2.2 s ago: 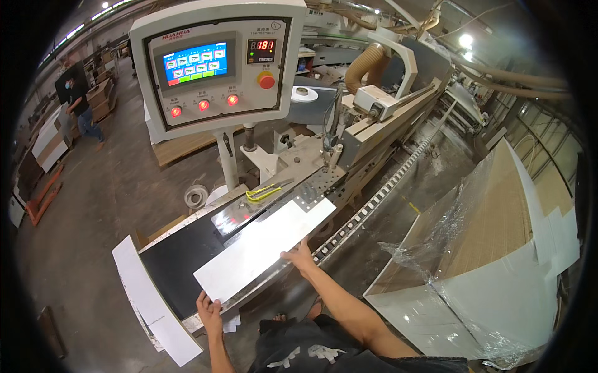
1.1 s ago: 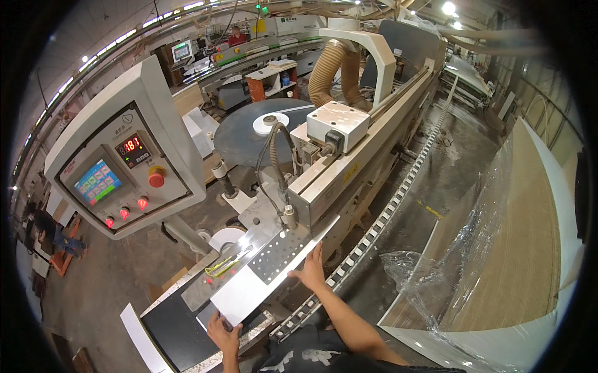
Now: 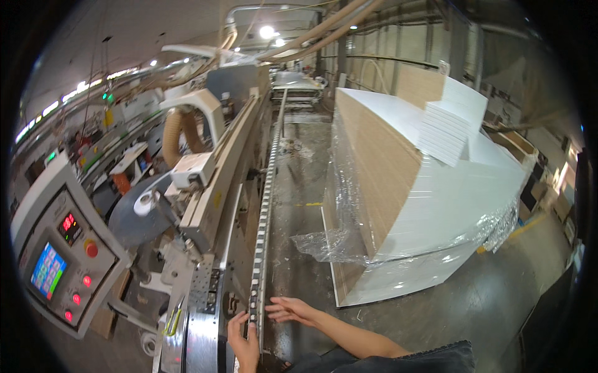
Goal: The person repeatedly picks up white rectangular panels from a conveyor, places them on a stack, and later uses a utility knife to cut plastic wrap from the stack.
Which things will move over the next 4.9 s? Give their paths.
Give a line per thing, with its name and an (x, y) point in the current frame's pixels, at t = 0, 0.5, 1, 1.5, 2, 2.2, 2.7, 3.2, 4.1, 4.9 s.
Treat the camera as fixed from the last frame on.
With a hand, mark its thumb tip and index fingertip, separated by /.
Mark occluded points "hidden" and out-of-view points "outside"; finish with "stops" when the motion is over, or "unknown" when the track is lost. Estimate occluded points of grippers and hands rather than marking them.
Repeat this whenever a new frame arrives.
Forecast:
white rectangular panel: (448, 106) (448, 106) (462, 114) (440, 138) (283, 319) (241, 355) (211, 353) (205, 336) (221, 267) hidden
left hand: (252, 326)/(248, 318) (425, 175)/(425, 151) (459, 129)/(445, 114) (391, 180)/(416, 162) outside outside outside outside (233, 331)/(211, 328) (293, 271)/(290, 259)
right hand: (278, 298)/(271, 300) (379, 295)/(370, 295) (391, 297)/(382, 296) (453, 194)/(417, 181) (332, 294)/(321, 269) (261, 333)/(257, 323) (228, 340)/(231, 313) (221, 334)/(225, 302) (230, 312)/(233, 319) (316, 308)/(314, 307)

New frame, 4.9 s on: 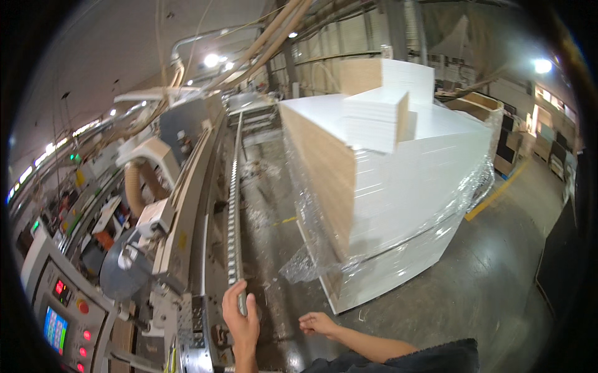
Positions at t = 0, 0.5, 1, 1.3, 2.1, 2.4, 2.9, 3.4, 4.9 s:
white rectangular panel: (377, 96) (405, 91) (407, 95) (410, 96) outside outside outside (205, 363) hidden
left hand: (250, 296)/(244, 285) (391, 112)/(370, 95) (388, 112)/(377, 103) (378, 121)/(373, 111) outside outside outside outside (219, 328)/(212, 320)
right hand: (300, 323)/(298, 322) (373, 302)/(370, 303) (370, 301)/(368, 301) (383, 261)/(375, 260) (268, 355)/(257, 342) outside/(238, 372) outside/(222, 346) (219, 361)/(217, 334) (255, 336)/(251, 336)

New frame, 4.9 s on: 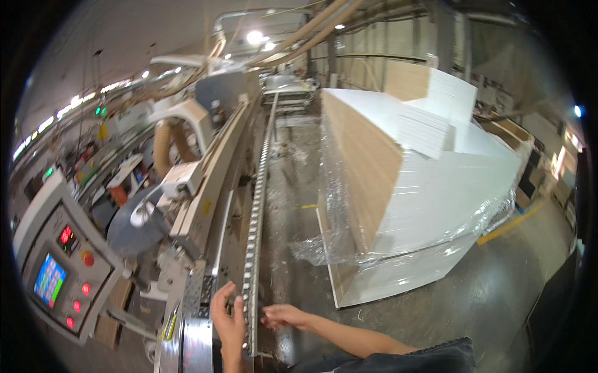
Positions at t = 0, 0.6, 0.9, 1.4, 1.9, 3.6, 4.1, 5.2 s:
white rectangular panel: (426, 108) (456, 110) (458, 112) (425, 137) (283, 330) (205, 323) (213, 298) hidden
left hand: (239, 300)/(233, 290) (444, 130)/(436, 111) (443, 127)/(439, 118) (373, 194)/(380, 182) outside outside (226, 340)/(210, 341) (415, 188)/(415, 162)
right hand: (267, 314)/(261, 313) (395, 308)/(390, 308) (398, 305)/(392, 303) (454, 210)/(427, 190) (330, 331)/(312, 306) (219, 323)/(224, 295) (219, 307)/(223, 321) (385, 295)/(377, 293)

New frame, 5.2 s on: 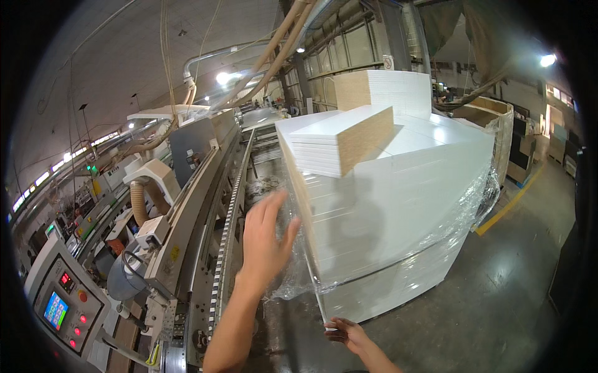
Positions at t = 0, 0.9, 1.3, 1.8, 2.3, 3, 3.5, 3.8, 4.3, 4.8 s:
white rectangular panel: (342, 121) (355, 121) (234, 202) outside outside outside (184, 355) (185, 341) (178, 315) hidden
left hand: (296, 220)/(286, 195) (321, 153)/(310, 145) (160, 283)/(145, 276) outside outside outside outside outside outside/(191, 368) (221, 344)/(213, 332)
right hand: (338, 321)/(332, 320) (352, 316)/(344, 314) (341, 217)/(308, 210) (242, 359)/(237, 351) outside outside/(198, 353) (199, 355)/(198, 329) (198, 333)/(201, 312) (188, 330)/(198, 342) (242, 348)/(243, 341)

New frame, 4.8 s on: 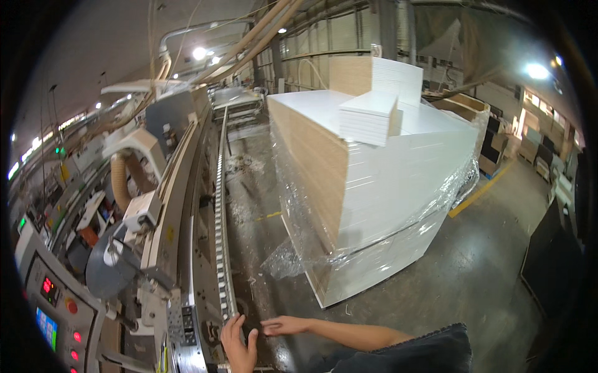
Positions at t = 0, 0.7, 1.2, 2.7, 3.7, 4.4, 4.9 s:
white rectangular panel: (370, 103) (394, 101) (397, 100) (267, 314) outside (198, 350) (196, 313)
left hand: (257, 331)/(244, 319) (386, 126)/(371, 109) (386, 119)/(375, 113) outside outside outside (217, 358)/(204, 363)
right hand: (265, 332)/(261, 324) (380, 308)/(378, 304) (364, 281)/(359, 274) (293, 299)/(281, 278) outside/(213, 339) (207, 337)/(202, 306) (205, 330)/(216, 342)

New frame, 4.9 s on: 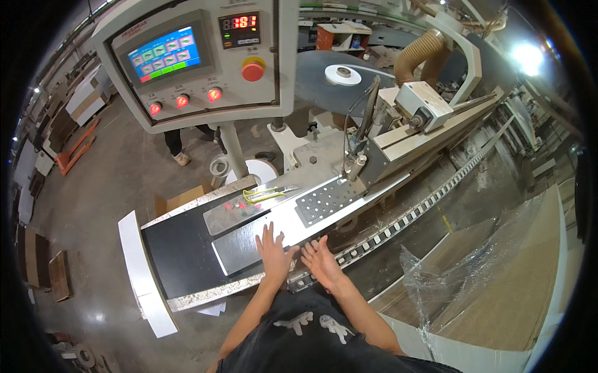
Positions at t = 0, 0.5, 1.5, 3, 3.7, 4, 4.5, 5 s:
white rectangular panel: hidden hidden hidden (248, 267) (256, 240) (276, 233) (308, 219) (350, 202)
left hand: (294, 249)/(282, 237) (331, 280)/(334, 266) unknown
right hand: (327, 235)/(312, 239) (364, 249)/(351, 242) outside (272, 275)/(293, 257) (265, 258)/(301, 241) (284, 250)/(319, 233) (329, 221)/(357, 209) (340, 227)/(316, 222)

